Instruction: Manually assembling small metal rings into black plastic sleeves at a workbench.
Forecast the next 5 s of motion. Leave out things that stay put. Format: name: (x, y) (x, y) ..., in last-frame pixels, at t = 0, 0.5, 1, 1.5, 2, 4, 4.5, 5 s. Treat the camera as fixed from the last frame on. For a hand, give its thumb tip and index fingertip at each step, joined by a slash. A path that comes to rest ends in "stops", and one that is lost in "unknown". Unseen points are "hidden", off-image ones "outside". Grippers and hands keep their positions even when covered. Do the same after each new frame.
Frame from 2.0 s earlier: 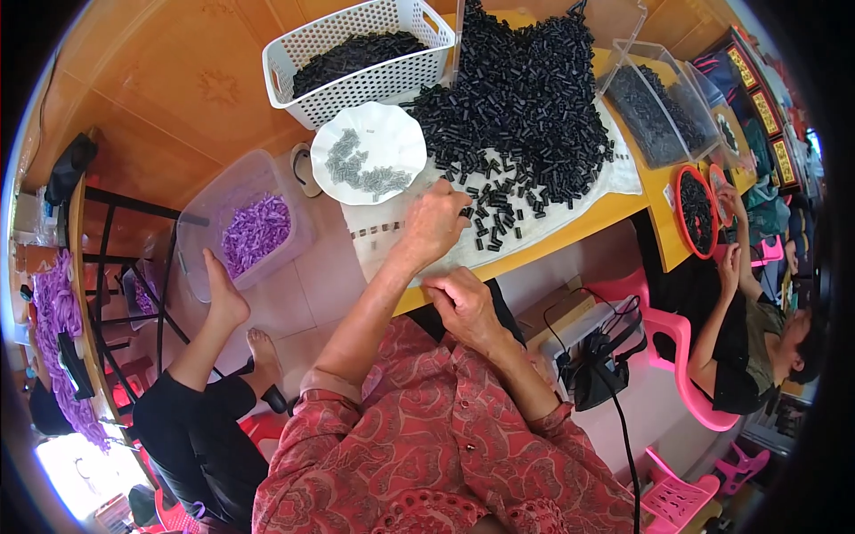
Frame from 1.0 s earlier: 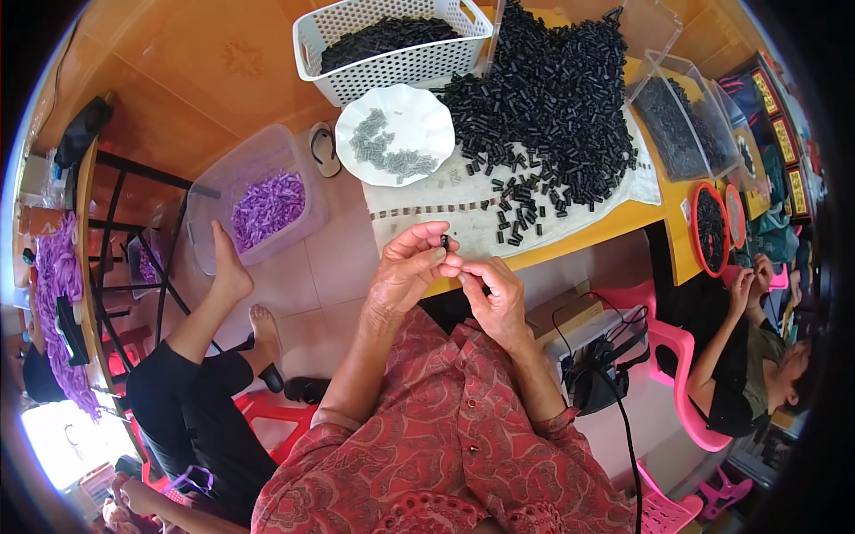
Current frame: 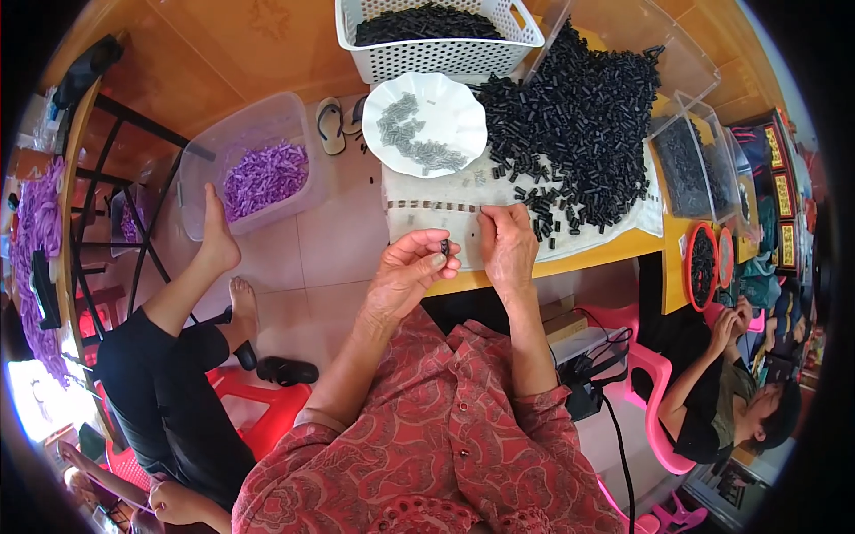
black plastic sleeve: (445, 248) (446, 251) (455, 254) (461, 258) (462, 265) (464, 263) (464, 263) (457, 254)
small metal coil ring: hidden (477, 236) (467, 254) (468, 258) hidden hidden hidden hidden
black plastic insert: hidden hidden hidden hidden hidden (506, 210) (503, 208) (479, 247)
left hand: (437, 258)/(444, 235) (444, 263)/(443, 236) (448, 264)/(458, 243) (448, 259)/(460, 251) (452, 263)/(464, 259) (452, 260)/(465, 252) (454, 259)/(466, 253) (444, 252)/(458, 239)
right hand: (488, 219)/(489, 210) (482, 240)/(486, 236) (476, 262)/(476, 252) (476, 266)/(475, 256) (474, 270)/(478, 262) (503, 218)/(512, 216) (503, 213)/(511, 212) (480, 257)/(488, 246)

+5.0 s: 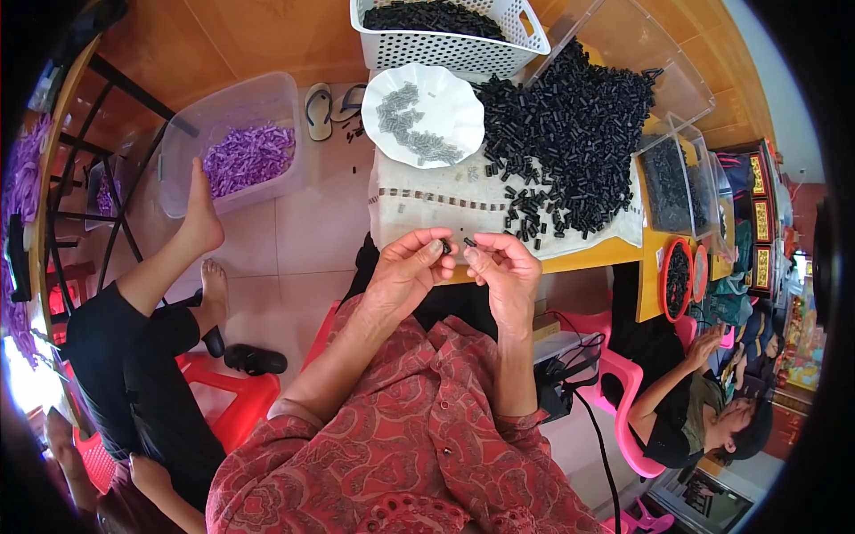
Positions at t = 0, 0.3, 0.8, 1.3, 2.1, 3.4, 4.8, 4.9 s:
black plastic insert: (469, 242) (463, 251) (454, 256) (452, 255) stops
right hand: (469, 252)/(477, 241) (463, 261)/(470, 252) (454, 265)/(462, 258) (452, 263)/(459, 261) (448, 265)/(456, 262) stops

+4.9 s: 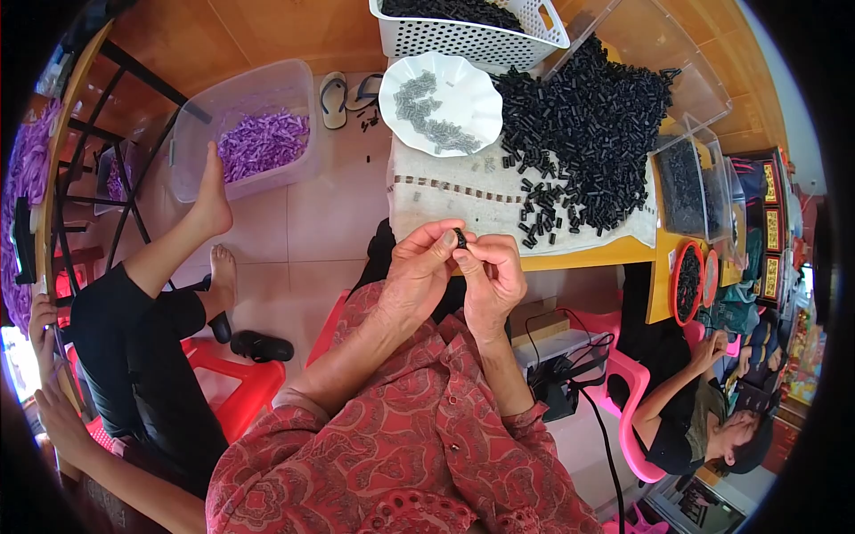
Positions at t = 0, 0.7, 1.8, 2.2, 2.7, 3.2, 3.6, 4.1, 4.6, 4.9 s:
black plastic sleeve: (460, 238) (466, 248) (469, 244) (488, 222) (470, 203) (464, 211) (468, 210) (479, 211) (514, 230) (510, 242)
left hand: (445, 236)/(458, 223) (456, 243)/(464, 214) (464, 264)/(471, 223) (483, 290)/(494, 279) (566, 489)/(567, 483) (563, 503)/(563, 489) (563, 506)/(564, 493) (560, 503)/(567, 491) (542, 393)/(534, 390) (489, 234)/(491, 232)
right hand: (457, 252)/(473, 251) (456, 263)/(474, 233) (464, 257)/(479, 236) (479, 237)/(493, 212) (465, 217)/(477, 190) (459, 224)/(473, 196) (463, 224)/(477, 196) (472, 223)/(489, 197) (505, 244)/(524, 221) (499, 255)/(524, 230)

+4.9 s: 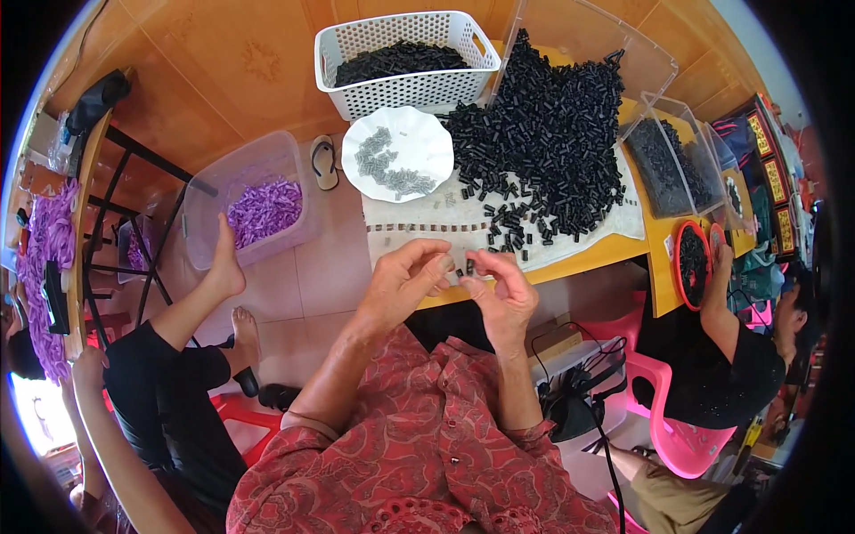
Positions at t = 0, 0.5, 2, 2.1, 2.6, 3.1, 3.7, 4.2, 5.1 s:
black plastic sleeve: (460, 272) (460, 272) (453, 283) (441, 284) (421, 282) (395, 270) (385, 264) (387, 266) (402, 279)
left hand: (446, 263)/(452, 261) (423, 162)/(428, 167) (454, 290)/(453, 279) (439, 293)/(439, 283) (415, 291)/(419, 272) (389, 277)/(394, 262) (386, 276)/(386, 258) (386, 276)/(386, 259) (408, 292)/(405, 272)
right hand: (463, 281)/(480, 254) (422, 418)/(421, 417) (434, 412)/(432, 399) (560, 401)/(598, 369) unknown

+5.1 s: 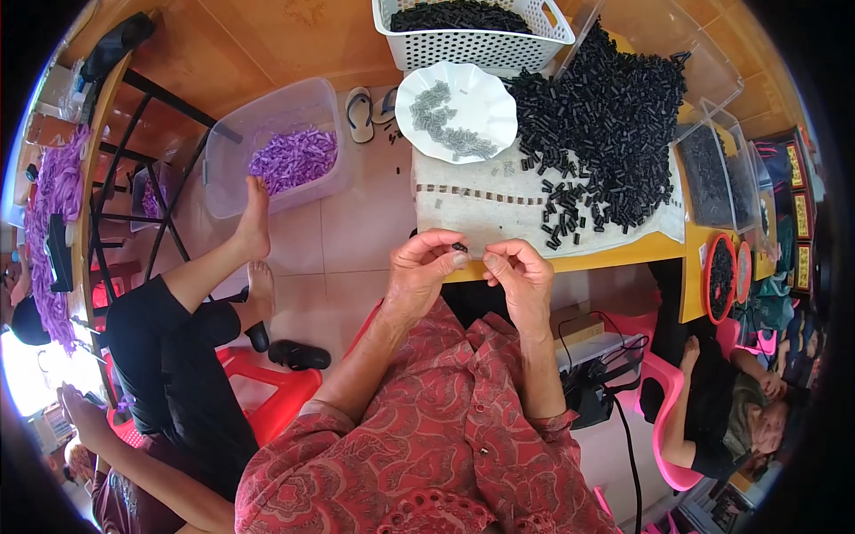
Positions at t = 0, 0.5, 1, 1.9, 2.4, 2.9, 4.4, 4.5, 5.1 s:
black plastic sleeve: (460, 247) (470, 252) (472, 255) (473, 258) (467, 257) (471, 258) (470, 252) stops
black plastic insert: hidden hidden hidden hidden hidden hidden (513, 232) (511, 233) (478, 259)
right hand: (489, 257)/(489, 250) (490, 264)/(489, 253) (485, 267)/(489, 257) (487, 269)/(488, 259) (481, 267)/(487, 263) (552, 236)/(556, 233) (519, 239)/(519, 227) (517, 242)/(518, 229) (487, 267)/(487, 255)

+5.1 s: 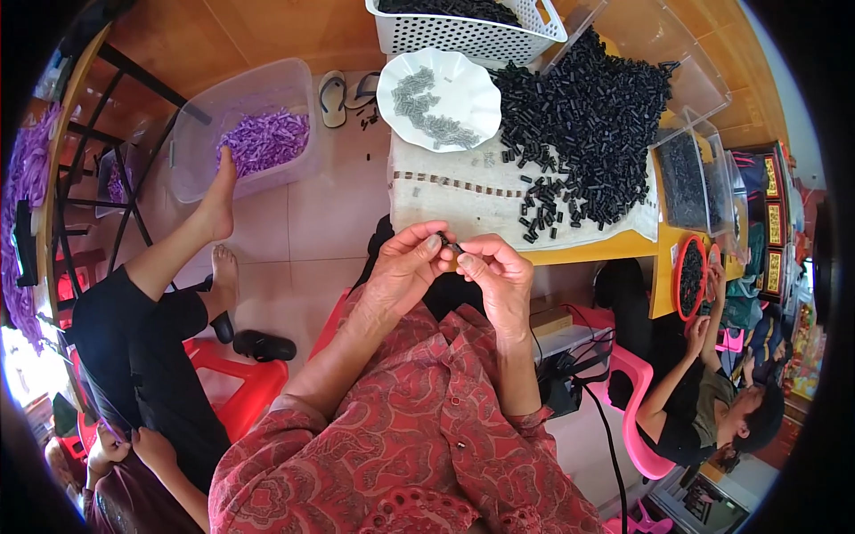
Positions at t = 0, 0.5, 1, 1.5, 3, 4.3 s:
right hand: (465, 258)/(465, 246) (457, 259)/(457, 252) (453, 261)/(457, 252) (449, 262)/(456, 252) (448, 259)/(459, 255) (448, 254)/(460, 244)

